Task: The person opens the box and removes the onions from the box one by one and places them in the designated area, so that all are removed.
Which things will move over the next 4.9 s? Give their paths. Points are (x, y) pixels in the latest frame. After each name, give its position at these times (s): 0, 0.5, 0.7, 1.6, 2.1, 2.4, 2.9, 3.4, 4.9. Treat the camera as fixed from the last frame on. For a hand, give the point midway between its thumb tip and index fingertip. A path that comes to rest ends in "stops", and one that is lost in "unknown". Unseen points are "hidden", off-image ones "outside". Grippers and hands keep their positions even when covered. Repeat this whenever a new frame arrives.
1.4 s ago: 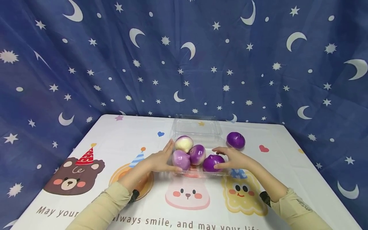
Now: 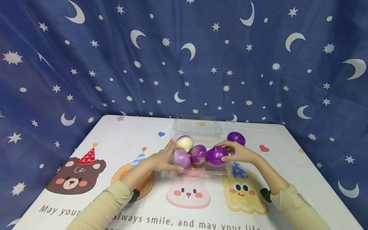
dark purple onion: (216, 156) (218, 149) (219, 149) (230, 141) (236, 139) (241, 138) (247, 138) (252, 136) (256, 140)
right hand: (217, 153) (220, 148) (220, 148) (232, 140) (238, 139) (243, 138) (248, 137) (254, 136) (256, 138)

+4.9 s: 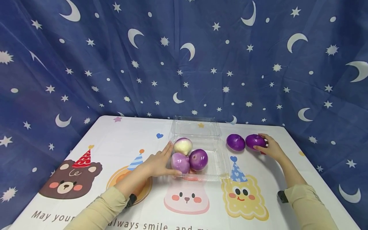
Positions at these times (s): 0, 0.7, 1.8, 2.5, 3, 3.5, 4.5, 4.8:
right hand: (256, 141) (254, 142) (252, 140) (251, 138) (246, 138) (234, 140) (209, 153) (207, 157)

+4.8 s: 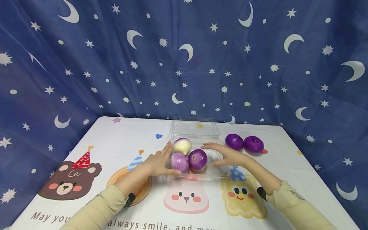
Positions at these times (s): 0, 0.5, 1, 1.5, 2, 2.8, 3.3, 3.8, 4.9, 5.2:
purple and white onion: (198, 160) (198, 160) (198, 160) (198, 160) (198, 159) (201, 156) (206, 156) (210, 151) (218, 148) (220, 147)
right hand: (206, 157) (202, 160) (200, 162) (199, 161) (198, 159) (203, 156) (206, 156) (210, 151) (219, 147) (218, 146)

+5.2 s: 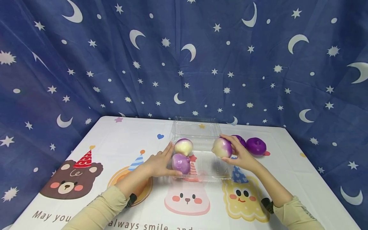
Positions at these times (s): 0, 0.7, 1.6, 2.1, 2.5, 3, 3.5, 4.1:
purple and white onion: (223, 148) (227, 148) (239, 146) (245, 146) (251, 145) (259, 147) (270, 146) (276, 144)
right hand: (220, 147) (227, 149) (237, 146) (243, 146) (250, 145) (258, 146) (270, 146) (278, 143)

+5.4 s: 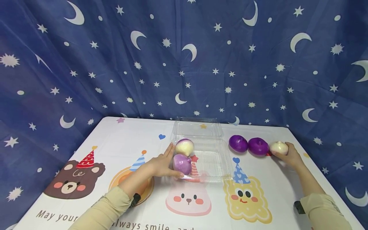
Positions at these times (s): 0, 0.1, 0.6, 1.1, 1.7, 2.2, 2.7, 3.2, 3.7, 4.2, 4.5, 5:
right hand: (280, 147) (279, 147) (277, 146) (278, 146) (279, 147) (281, 145) (282, 142) (279, 138) (264, 134) (241, 134) (226, 135) (208, 136)

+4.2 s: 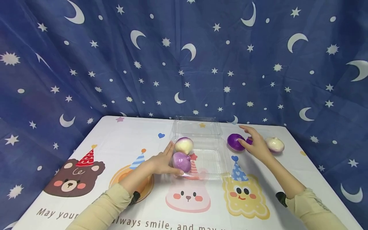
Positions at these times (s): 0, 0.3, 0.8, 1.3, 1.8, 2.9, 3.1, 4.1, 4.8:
white onion with purple end: (184, 146) (184, 146) (184, 146) (184, 146) (184, 146) (186, 147) (186, 147) (187, 144) (192, 144)
right hand: (239, 133) (225, 134) (208, 135) (194, 139) (187, 143) (183, 145) (184, 146) (185, 143) (191, 143)

